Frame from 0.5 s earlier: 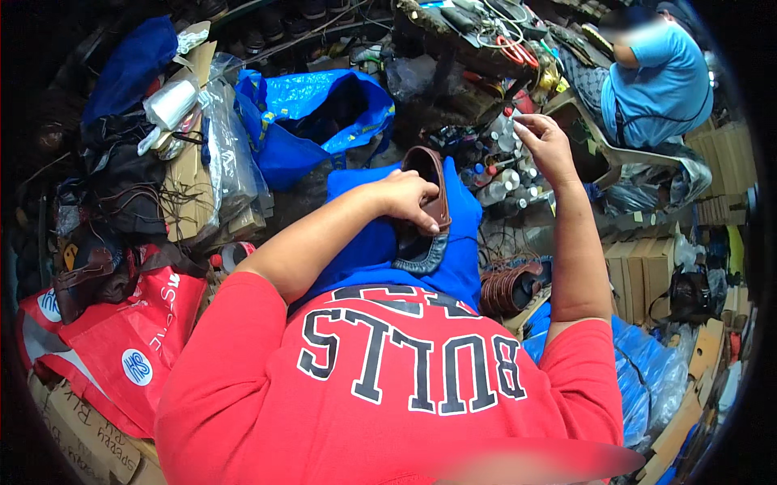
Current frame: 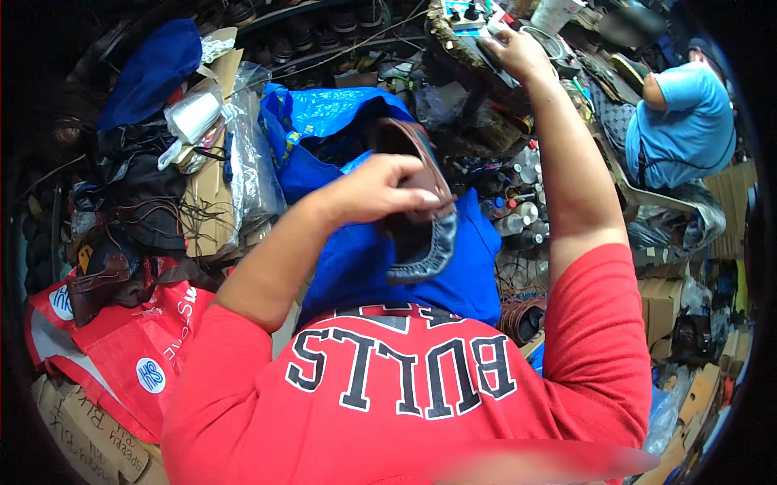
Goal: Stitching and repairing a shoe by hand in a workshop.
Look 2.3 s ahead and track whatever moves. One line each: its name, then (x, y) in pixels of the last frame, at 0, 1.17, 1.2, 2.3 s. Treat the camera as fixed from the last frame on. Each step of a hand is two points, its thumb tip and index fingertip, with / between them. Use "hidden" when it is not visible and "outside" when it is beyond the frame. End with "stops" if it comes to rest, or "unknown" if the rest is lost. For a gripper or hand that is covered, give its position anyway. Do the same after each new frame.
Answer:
brown and black leather shoe: (415, 204) (357, 209) (356, 209) (352, 213)
black thread snips: hidden (480, 123) (467, 140) (388, 232)
left hand: (430, 203)/(428, 195) (376, 226)/(380, 214) (374, 226)/(379, 215) (372, 233)/(375, 217)
right hand: (483, 42)/(496, 35) (502, 108)/(482, 96) (486, 131)/(464, 123) (388, 242)/(395, 240)

